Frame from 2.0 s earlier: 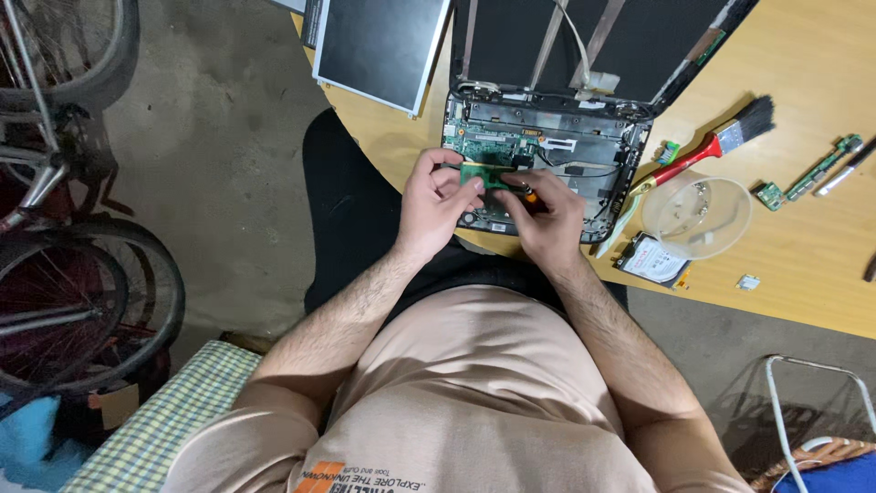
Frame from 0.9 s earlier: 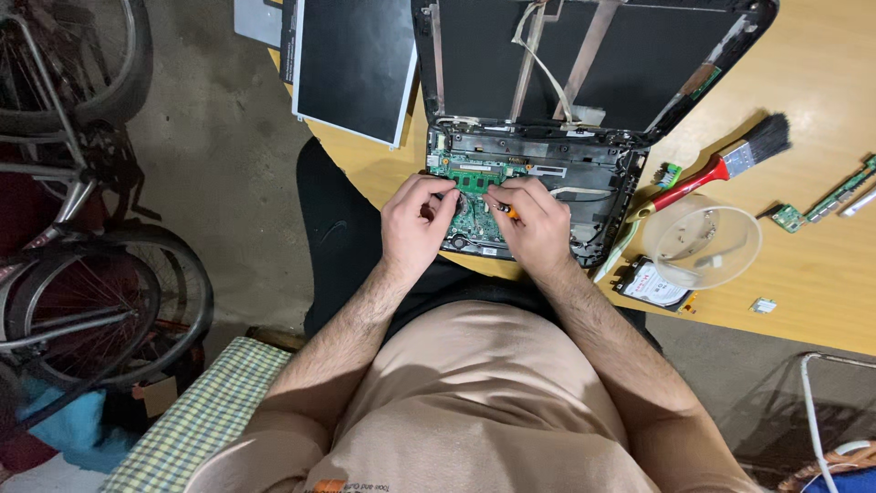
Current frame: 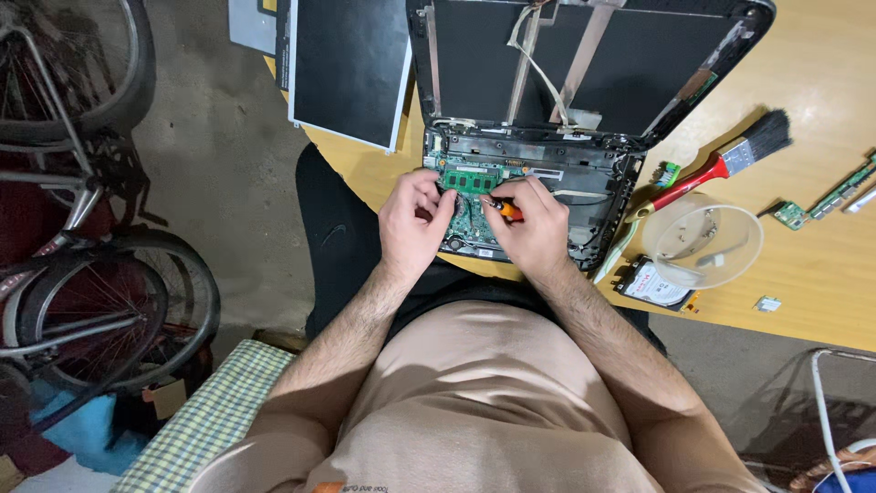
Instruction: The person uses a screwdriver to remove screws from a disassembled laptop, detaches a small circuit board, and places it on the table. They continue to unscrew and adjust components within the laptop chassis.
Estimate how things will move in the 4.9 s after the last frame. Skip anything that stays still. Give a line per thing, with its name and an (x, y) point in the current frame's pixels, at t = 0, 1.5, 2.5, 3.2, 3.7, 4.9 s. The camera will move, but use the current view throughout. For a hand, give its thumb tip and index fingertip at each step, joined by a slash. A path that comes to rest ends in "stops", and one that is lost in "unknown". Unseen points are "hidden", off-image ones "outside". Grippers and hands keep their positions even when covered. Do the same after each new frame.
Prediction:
orange-handled screwdriver: (506, 210) (515, 232) (515, 227) (540, 302) (544, 330) (577, 309)
left hand: (450, 192)/(437, 177) (453, 211)/(439, 178) (463, 229)/(442, 179) (489, 287)/(473, 297) (516, 322)/(514, 335) (514, 256)/(517, 242)
right hand: (488, 194)/(493, 196) (493, 228)/(500, 205) (493, 232)/(494, 191) (536, 308)/(531, 276) (537, 333)/(534, 316) (566, 316)/(587, 298)

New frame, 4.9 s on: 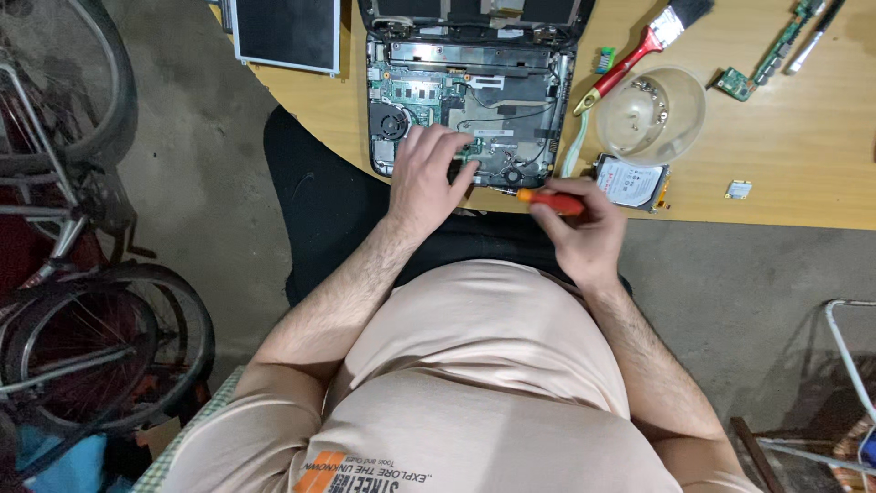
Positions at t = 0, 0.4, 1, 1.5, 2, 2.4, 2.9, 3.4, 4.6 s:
orange-handled screwdriver: (539, 199) (545, 183) (568, 205) (645, 246) (703, 168) (699, 116) (739, 190) (664, 187) (562, 201)
short black cable with connectors: (710, 86) (710, 86) (710, 86) (710, 86) (710, 86) (697, 89) (700, 151) (640, 162) (533, 193)
left hand: (470, 159)/(470, 140) (459, 174)/(450, 126) (466, 169)/(457, 156) (554, 209)/(536, 209) (624, 218)/(626, 213) (604, 213)/(609, 204) (643, 231)/(653, 207) (573, 213)/(582, 194) (518, 174)/(524, 159)
right hand: (530, 209)/(546, 183) (526, 171)/(534, 159) (550, 195)/(563, 190) (645, 216)/(630, 237) (694, 152)/(700, 149) (695, 116)/(702, 119) (697, 169)/(699, 178) (615, 179)/(633, 179) (531, 204)/(535, 187)

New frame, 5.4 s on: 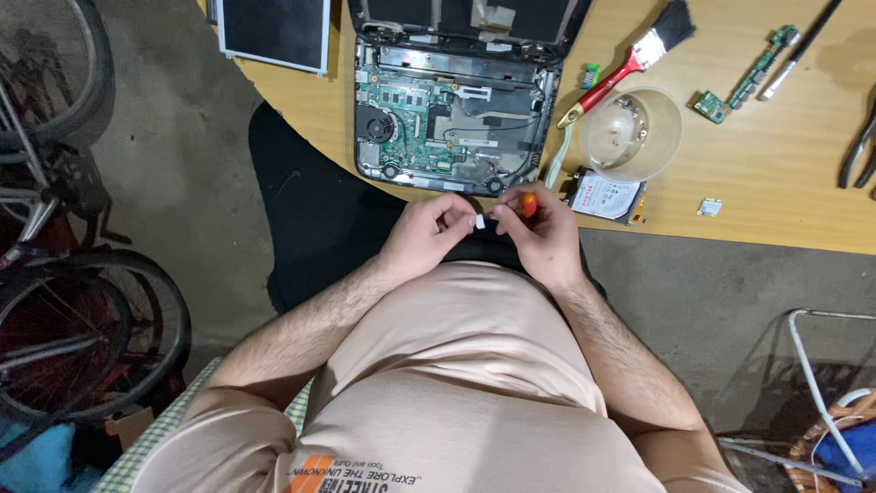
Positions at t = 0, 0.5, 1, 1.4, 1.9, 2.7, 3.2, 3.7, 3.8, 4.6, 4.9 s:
orange-handled screwdriver: (526, 205) (481, 205) (474, 184) (474, 203) (487, 193) (487, 193) (471, 196) (461, 154) (461, 152) (453, 161) (452, 163)
short black cable with connectors: (485, 219) (464, 200) (451, 183) (452, 201) (451, 205) (454, 205) (452, 202) (435, 160) stops
left hand: (472, 223)/(474, 217) (455, 199)/(461, 190) (440, 185)/(447, 170) (443, 202)/(447, 185) (439, 208)/(448, 192) (450, 208)/(455, 207) (447, 201)/(453, 198) (434, 167)/(438, 153) (436, 169)/(436, 150) (432, 167)/(433, 158) (433, 165)/(431, 158)
right hand: (499, 207)/(502, 201) (466, 209)/(467, 193) (458, 189)/(460, 177) (463, 211)/(470, 200) (460, 207)/(457, 193) (463, 203)/(466, 191) (462, 198)/(463, 188) (457, 155)/(452, 145) (457, 157)/(453, 144) (459, 159)/(455, 159) (460, 159)/(456, 160)

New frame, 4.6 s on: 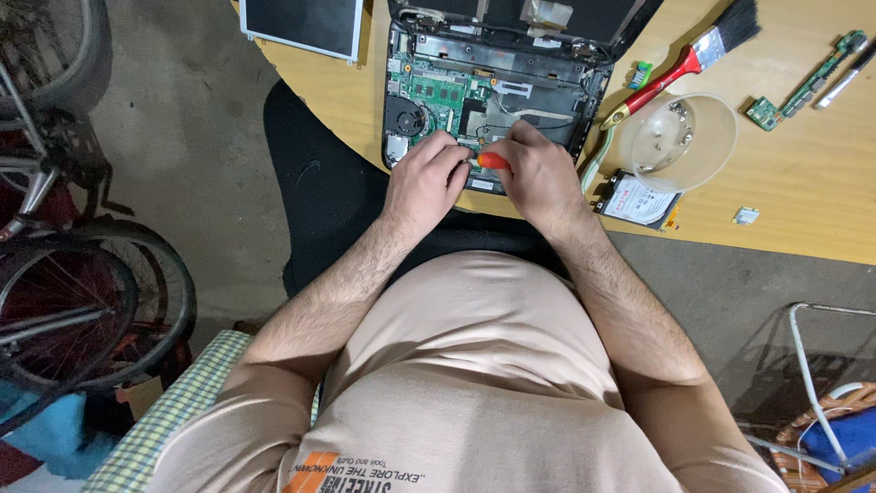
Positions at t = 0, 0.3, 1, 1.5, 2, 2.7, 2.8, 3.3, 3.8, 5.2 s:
orange-handled screwdriver: (487, 160) (486, 162) (487, 168) (480, 171) (570, 178) (552, 205) (551, 205) (565, 208) (549, 208) (508, 202)
short black cable with connectors: (468, 159) (467, 159) (469, 163) (468, 165) (504, 160) (514, 167) (513, 166) (514, 166) (514, 166) (504, 163)
left hand: (465, 165)/(467, 157) (466, 164)/(465, 156) (465, 165)/(464, 162) (462, 167)/(463, 164) (475, 168)/(473, 167) (484, 167)/(489, 166) (483, 170)/(490, 168) (499, 192)/(498, 188) (480, 169)/(471, 150) (484, 182)/(493, 119)
right hand: (494, 158)/(490, 158) (495, 158)/(490, 159) (489, 172)/(486, 163) (482, 166)/(482, 163) (551, 174)/(554, 163) (534, 198)/(534, 194) (535, 198)/(534, 192) (546, 204)/(551, 199) (530, 195)/(543, 195) (498, 182)/(504, 186)

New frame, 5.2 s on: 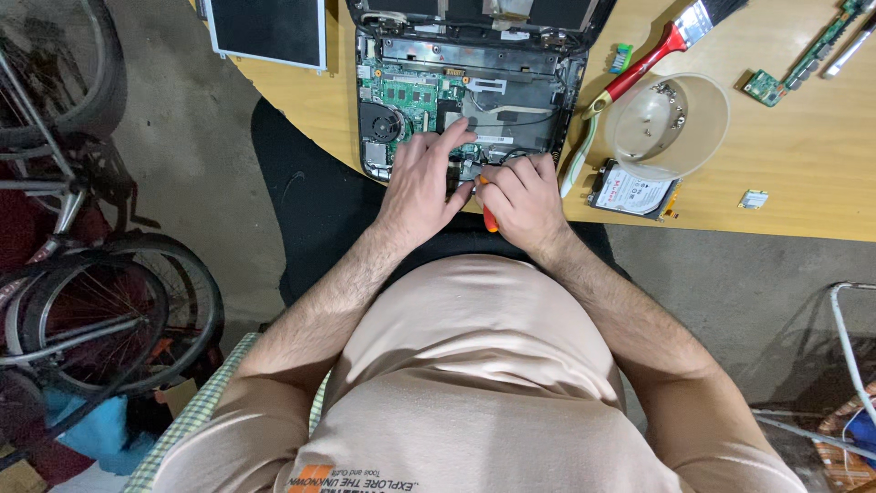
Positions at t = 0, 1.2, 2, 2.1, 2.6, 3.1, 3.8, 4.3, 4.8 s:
orange-handled screwdriver: (487, 203) (528, 129) (519, 141) (519, 143) (519, 145) (517, 147) (496, 118) (503, 115) (503, 115)
left hand: (465, 183)/(464, 119) (481, 200)/(482, 149) (485, 204)/(482, 174) (484, 203)/(483, 173) (484, 203)/(481, 176) (485, 204)/(480, 178) (484, 199)/(481, 148) (465, 180)/(466, 135) (465, 183)/(473, 155)
right hand: (475, 183)/(483, 187) (507, 132)/(547, 100) (500, 142)/(525, 129) (502, 142)/(526, 131) (498, 146)/(524, 137) (496, 148)/(519, 139) (504, 112)/(508, 124) (486, 152)/(487, 149) (488, 147)/(491, 148)

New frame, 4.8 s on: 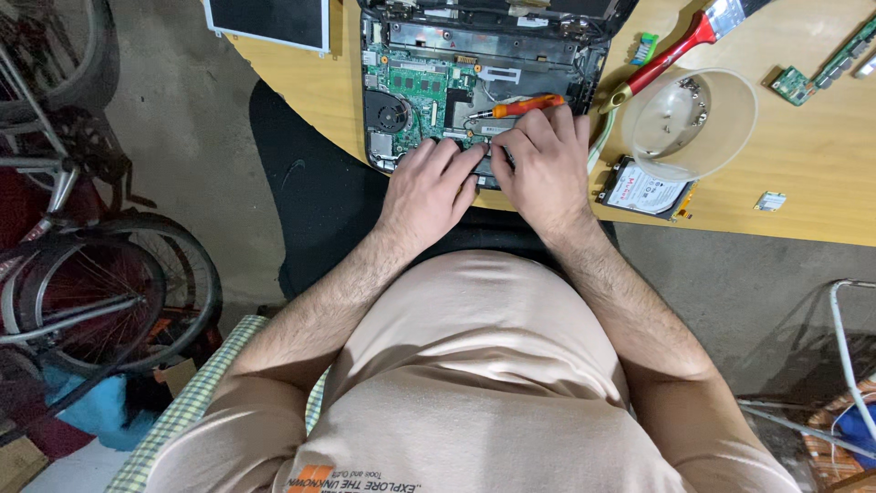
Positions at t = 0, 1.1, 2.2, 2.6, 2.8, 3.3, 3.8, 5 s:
orange-handled screwdriver: (516, 108) (516, 108) (516, 108) (516, 108) (516, 108) (512, 109) (555, 130) (535, 139)
short black cable with connectors: (486, 148) (484, 146) (484, 146) (484, 148) (498, 152) stops
right hand: (499, 141)/(502, 143) (495, 139)/(500, 146) (495, 138)/(499, 143) (490, 138)/(498, 145) (509, 129)/(517, 135) (518, 110)/(520, 90) (539, 138)/(549, 121) (516, 134)/(553, 133)

